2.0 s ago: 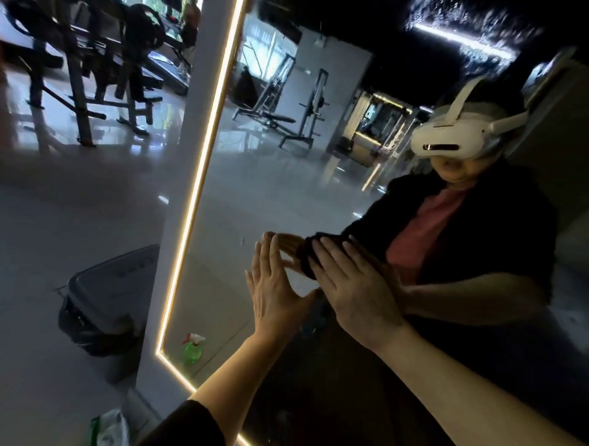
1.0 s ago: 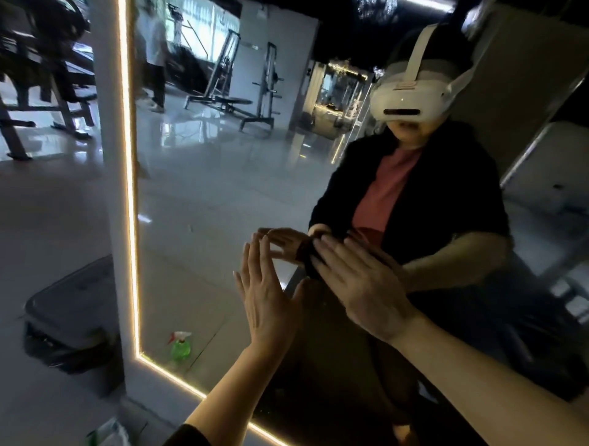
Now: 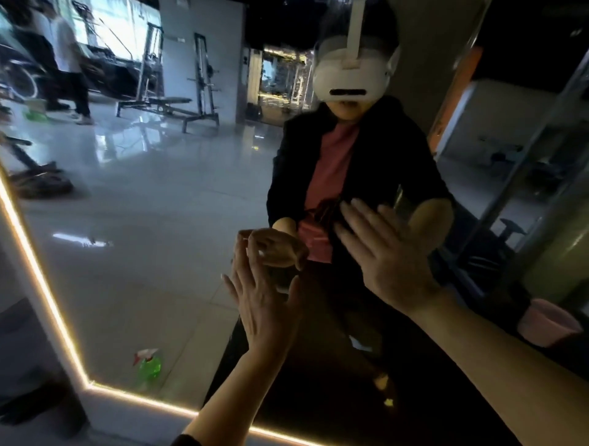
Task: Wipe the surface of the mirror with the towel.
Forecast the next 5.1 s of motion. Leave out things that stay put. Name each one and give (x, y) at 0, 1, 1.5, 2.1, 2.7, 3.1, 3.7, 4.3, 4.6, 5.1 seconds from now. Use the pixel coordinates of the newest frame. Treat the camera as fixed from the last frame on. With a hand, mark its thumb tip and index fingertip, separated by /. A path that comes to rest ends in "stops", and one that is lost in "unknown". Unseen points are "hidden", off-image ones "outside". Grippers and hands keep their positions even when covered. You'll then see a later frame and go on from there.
dark brown towel: (341, 221) (500, 263) (555, 305) outside (573, 307) (469, 315) outside outside outside outside
left hand: (301, 272)/(251, 235) (414, 322)/(387, 275) (461, 333)/(447, 288) (512, 362)/(502, 314) (509, 369)/(464, 319) (421, 376)/(424, 323) outside outside outside outside
right hand: (361, 234)/(341, 216) (515, 284)/(494, 262) (574, 321)/(552, 301) outside/(578, 349) outside/(549, 302) (481, 336)/(459, 313) outside/(317, 441) outside outside outside

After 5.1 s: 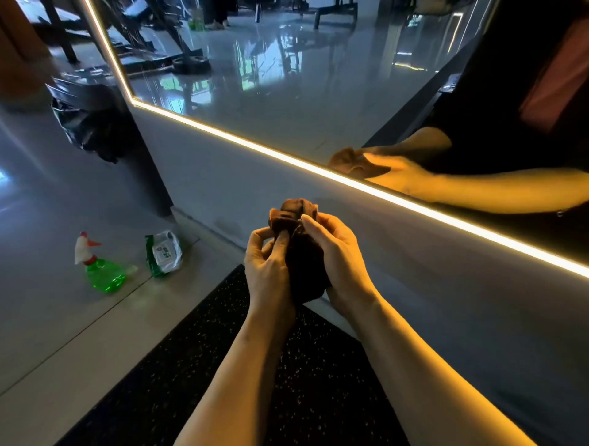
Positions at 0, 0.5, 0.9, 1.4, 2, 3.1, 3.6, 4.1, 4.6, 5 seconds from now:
dark brown towel: (300, 248) (301, 235) (323, 271) (299, 115) hidden outside outside outside outside outside
left hand: (286, 230)/(288, 226) (279, 216)/(292, 226) (316, 149)/(356, 154) (238, 8)/(258, 19) unknown
right hand: (300, 222)/(296, 218) (327, 163)/(304, 166) (358, 130)/(369, 136) (300, 23)/(291, 25) unknown

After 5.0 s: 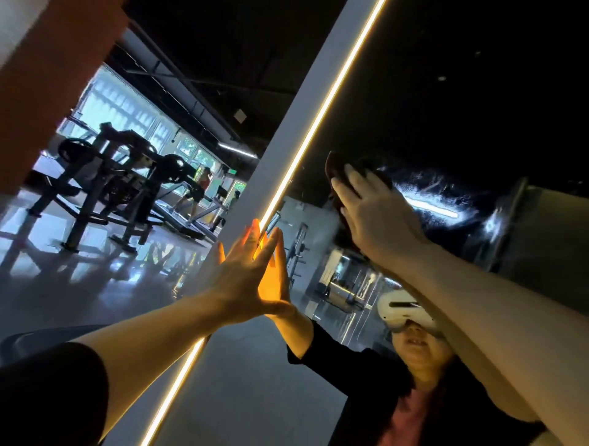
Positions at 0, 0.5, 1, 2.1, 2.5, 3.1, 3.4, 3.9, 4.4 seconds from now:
dark brown towel: (348, 182) (309, 178) (292, 216) (363, 164) (343, 169) (289, 209) (289, 248) (347, 224) (366, 267)
left hand: (292, 314)/(275, 225) (291, 314)/(275, 226) (293, 312)/(272, 226) (321, 300)/(293, 218) (304, 324)/(275, 233) (300, 323)/(273, 237) (298, 322)/(271, 237) (365, 342)/(317, 241) (369, 352)/(318, 254)
right hand: (349, 215)/(343, 178) (305, 202)/(299, 171) (307, 247)/(290, 219) (367, 173)/(363, 147) (355, 179)/(350, 154) (303, 224)/(295, 199) (300, 271)/(290, 247) (363, 232)/(343, 208) (392, 290)/(367, 261)

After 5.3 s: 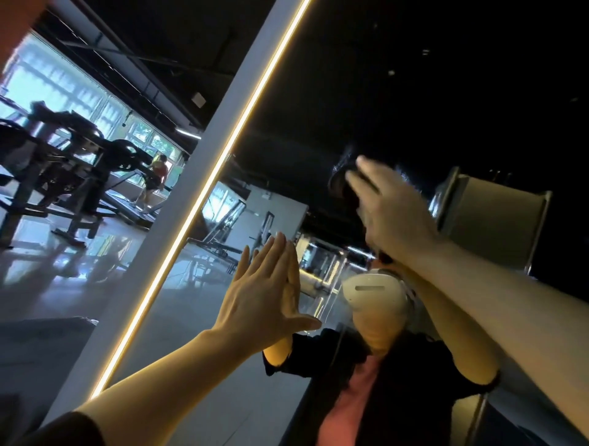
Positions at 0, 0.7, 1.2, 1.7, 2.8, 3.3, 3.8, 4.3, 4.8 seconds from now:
dark brown towel: (352, 189) (321, 170) (270, 222) (201, 251) (288, 267) (339, 279) (365, 259) (392, 237) (336, 252)
left hand: (329, 317)/(289, 239) (305, 332)/(254, 246) (242, 347)/(182, 275) (215, 376)/(172, 296) (280, 387)/(224, 292) (365, 361)/(313, 262) (363, 345)/(324, 254) (360, 344)/(326, 258) (364, 344)/(317, 265)
right hand: (370, 207)/(358, 173) (327, 179)/(322, 151) (279, 235)/(270, 204) (216, 267)/(206, 240) (304, 286)/(288, 254) (366, 294)/(340, 267) (391, 272)/(363, 245) (418, 248)/(399, 216) (357, 263)/(333, 238)

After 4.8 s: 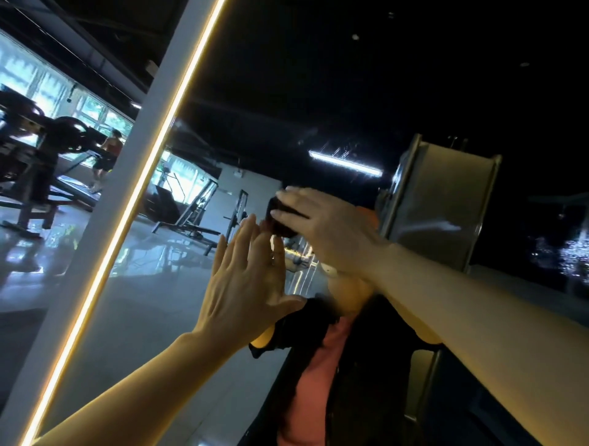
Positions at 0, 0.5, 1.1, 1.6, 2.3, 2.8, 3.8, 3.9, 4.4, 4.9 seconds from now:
dark brown towel: (287, 218) (410, 202) (400, 268) (373, 182) (289, 218) (276, 318) (211, 336) (237, 258) (212, 240) (167, 244)
left hand: (311, 300)/(267, 231) (378, 324)/(334, 230) (381, 329)/(339, 238) (383, 330)/(340, 240) (315, 327)/(242, 252) (289, 349)/(227, 277) (205, 385)/(152, 318) (197, 378)/(142, 315) (181, 380)/(126, 321) (155, 404)/(94, 349)
right hand: (309, 228)/(283, 205) (421, 221)/(408, 186) (422, 282)/(400, 253) (362, 195)/(375, 164) (306, 230)/(288, 203) (297, 319)/(270, 297) (221, 337)/(211, 316) (252, 270)/(235, 242) (220, 253)/(212, 224) (175, 261)/(175, 229)

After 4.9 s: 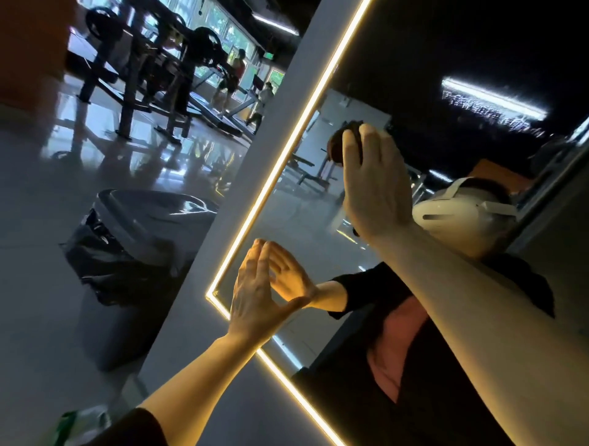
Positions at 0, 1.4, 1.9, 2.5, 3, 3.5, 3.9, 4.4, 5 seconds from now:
dark brown towel: (350, 149) (249, 294) (307, 325) (432, 218) (449, 247) (550, 217) (566, 208) outside outside
left hand: (315, 297)/(267, 236) (254, 345)/(218, 294) (298, 358)/(273, 283) (346, 327)/(315, 252) (431, 336)/(393, 236) (478, 329)/(442, 225) (534, 337)/(490, 224) (575, 340)/(501, 221) outside/(539, 203)
right hand: (355, 169)/(359, 133) (253, 309)/(248, 286) (323, 341)/(312, 313) (446, 245)/(441, 204) (473, 270)/(456, 234) (587, 242)/(558, 201) outside/(573, 192) outside outside

